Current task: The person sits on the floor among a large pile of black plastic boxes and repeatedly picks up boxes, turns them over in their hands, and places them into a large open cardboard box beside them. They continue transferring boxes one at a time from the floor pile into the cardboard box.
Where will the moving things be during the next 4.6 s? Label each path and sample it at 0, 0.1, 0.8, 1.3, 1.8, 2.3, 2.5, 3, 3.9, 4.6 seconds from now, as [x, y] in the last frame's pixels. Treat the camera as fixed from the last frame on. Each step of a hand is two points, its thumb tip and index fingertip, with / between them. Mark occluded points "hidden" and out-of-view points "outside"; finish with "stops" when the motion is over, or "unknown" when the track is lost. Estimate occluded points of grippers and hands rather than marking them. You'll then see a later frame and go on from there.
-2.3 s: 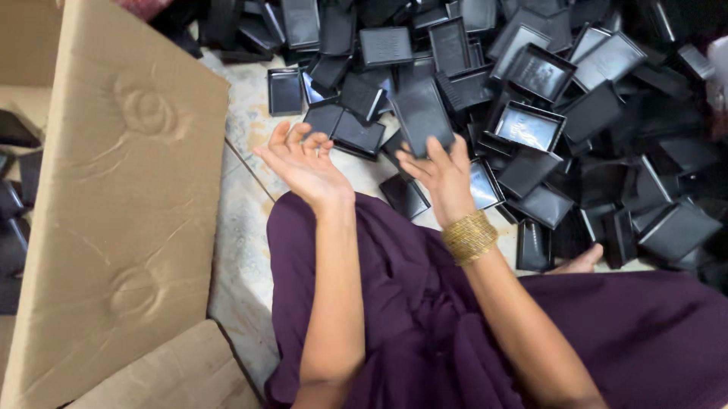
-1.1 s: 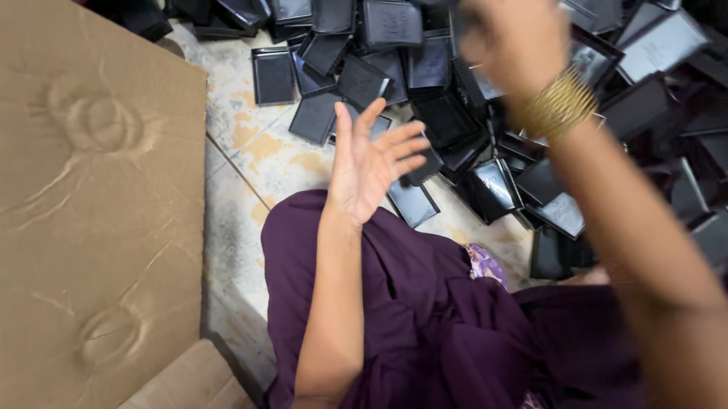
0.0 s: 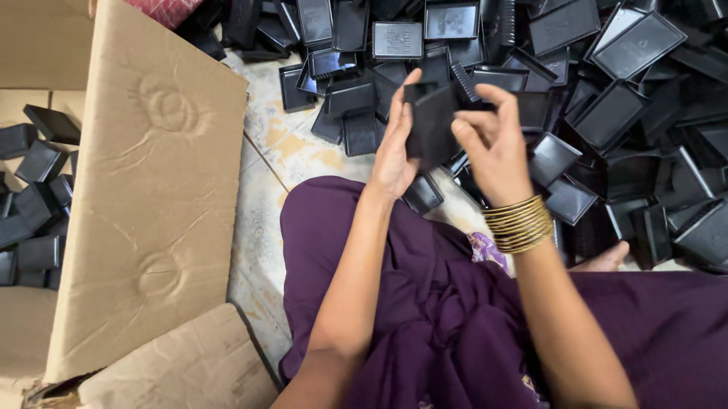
black ribbed box base: [419, 119] [423, 122] [416, 129] [425, 134] [425, 132] [387, 147] [382, 158] [363, 90] hidden hidden
black plastic box lid: [438, 127] [438, 145] [443, 124] [446, 131] [435, 135] [389, 141] [384, 152] [363, 84] hidden hidden
black ribbed box base: hidden hidden hidden hidden hidden hidden hidden hidden [509, 112] [391, 128]
left hand: [403, 107]/[412, 77] [417, 115]/[423, 83] [404, 115]/[413, 89] [420, 120]/[431, 93] [406, 124]/[425, 99] [340, 113]/[366, 134] [335, 118]/[357, 144] [298, 144]/[322, 126] [424, 118]/[435, 112] [359, 107]/[395, 100]
right hand: [454, 128]/[481, 89] [447, 136]/[459, 104] [431, 146]/[470, 93] [438, 139]/[467, 90] [416, 170]/[446, 94] [411, 175]/[421, 154] [395, 178]/[409, 163] [385, 115]/[383, 102] [487, 158]/[536, 74] [489, 159]/[502, 102]

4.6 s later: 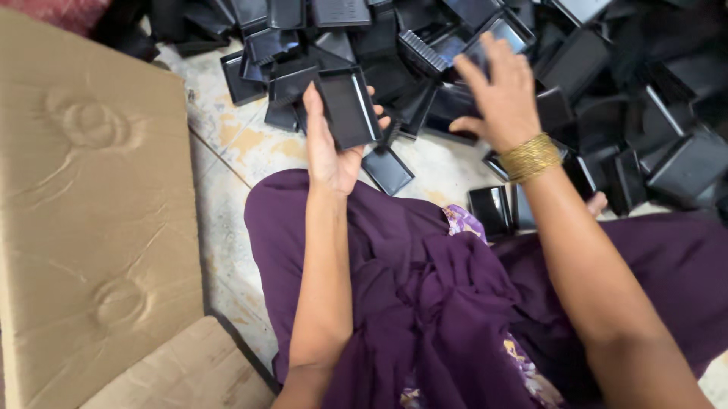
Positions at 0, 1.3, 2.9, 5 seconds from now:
black ribbed box base: [347, 108] [390, 123] [395, 125] hidden
black plastic box lid: hidden [427, 132] [399, 121] hidden
left hand: [308, 91]/[346, 77] [383, 98]/[397, 86] [337, 97]/[360, 91] unknown
right hand: [458, 126]/[462, 63] [430, 172]/[435, 88] [406, 152]/[414, 104] [518, 27]/[518, 5]

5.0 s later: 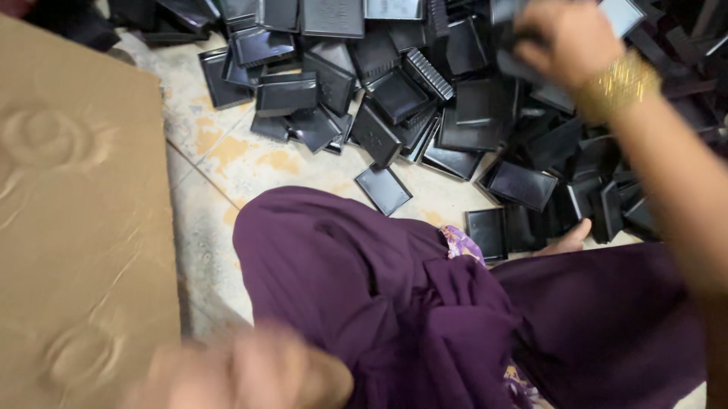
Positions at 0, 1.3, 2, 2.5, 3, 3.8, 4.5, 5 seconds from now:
black ribbed box base: [514, 43] [402, 136] [404, 143] [406, 144] [395, 179] [316, 138] hidden hidden
black plastic box lid: hidden [440, 126] [428, 138] [421, 142] [397, 174] [316, 130] hidden hidden
black ribbed box base: hidden hidden hidden hidden hidden hidden [396, 101] [355, 135]
right hand: [522, 52]/[524, 31] [444, 150]/[463, 100] [417, 167]/[440, 101] [410, 173]/[433, 106] [406, 196]/[406, 166] [332, 158]/[349, 119] [399, 117]/[407, 110] [443, 121]/[474, 88]

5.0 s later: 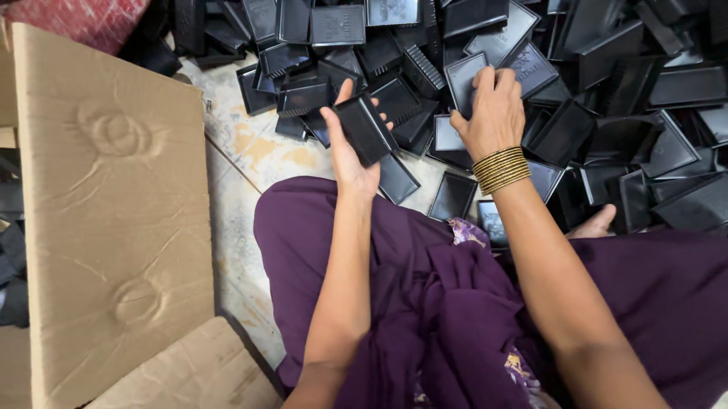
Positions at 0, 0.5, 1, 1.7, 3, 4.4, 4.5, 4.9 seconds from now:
black ribbed box base: [364, 130] [375, 131] [376, 131] [370, 157] hidden hidden hidden hidden
black plastic box lid: [468, 83] [388, 128] [381, 127] [367, 153] hidden hidden hidden hidden
black ribbed box base: hidden hidden hidden hidden [359, 128] [374, 124] stops
black plastic box lid: hidden hidden hidden hidden hidden [438, 39] [410, 57] [384, 124]
left hand: [321, 110]/[347, 81] [347, 106]/[370, 80] [337, 106]/[358, 91] [304, 119]/[343, 143] [319, 103]/[343, 87] [337, 98]/[368, 77] [337, 97]/[362, 74] [347, 100]/[364, 74]
right hand: [452, 114]/[478, 78] [382, 159]/[393, 92] [384, 167]/[386, 97] [381, 172]/[386, 153] [411, 101]/[394, 80] [437, 74]/[462, 49] [412, 100]/[438, 62] [379, 157]/[396, 93]

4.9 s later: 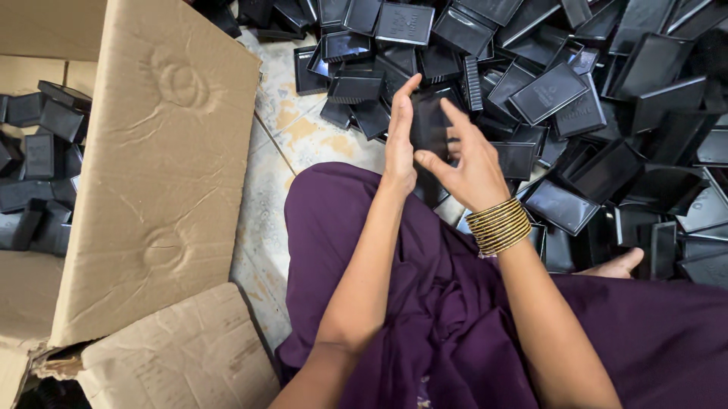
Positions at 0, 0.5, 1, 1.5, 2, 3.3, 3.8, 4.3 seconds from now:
black ribbed box base: [420, 127] [416, 138] [412, 145] hidden hidden hidden hidden hidden
black plastic box lid: [431, 126] [418, 132] [415, 140] hidden hidden hidden hidden hidden
black ribbed box base: [472, 83] [472, 83] [472, 83] [472, 83] [438, 118] [423, 132] [400, 127] [396, 127]
black plastic box lid: hidden hidden hidden hidden hidden hidden [417, 131] [426, 110]
left hand: [401, 97]/[420, 75] [364, 102]/[393, 113] [328, 112]/[368, 113] [305, 129]/[322, 116] [420, 101]/[404, 84] [392, 99]/[431, 99] [373, 91]/[391, 77] [371, 96]/[402, 77]
right hand: [419, 157]/[449, 99] [424, 158]/[435, 126] [429, 154]/[435, 139] [323, 125]/[295, 81] [448, 138]/[457, 117] [526, 87]/[528, 80] [413, 174]/[427, 125] [427, 136]/[449, 118]

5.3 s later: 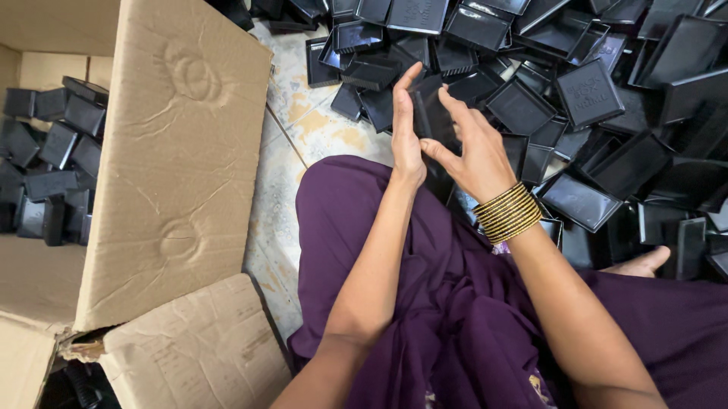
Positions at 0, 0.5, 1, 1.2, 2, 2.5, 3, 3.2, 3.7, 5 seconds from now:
black ribbed box base: [425, 116] [397, 133] [412, 104] [198, 43] hidden hidden hidden hidden hidden hidden
black plastic box lid: [437, 114] [398, 126] [421, 98] [205, 39] hidden hidden hidden hidden hidden hidden
black ribbed box base: hidden hidden hidden hidden [466, 125] [430, 122] [434, 127] [433, 128] [443, 123] [437, 112]
black plastic box lid: hidden hidden hidden hidden hidden [697, 91] [699, 79] [683, 91] [690, 88] [461, 115]
left hand: [395, 92]/[418, 65] [344, 101]/[378, 121] [340, 103]/[372, 94] [324, 121]/[346, 102] [450, 101]/[450, 86] [403, 89]/[437, 78] [413, 92]/[447, 84] [412, 93]/[449, 86] [416, 90]/[453, 77] [419, 87]/[445, 69]
right hand: [422, 146]/[445, 88] [415, 159]/[421, 129] [428, 115]/[435, 102] [303, 129]/[301, 64] [467, 158]/[477, 152] [665, 76]/outside [671, 85]/outside [672, 117]/[719, 43] [676, 100]/[722, 69] [450, 124]/[478, 84]

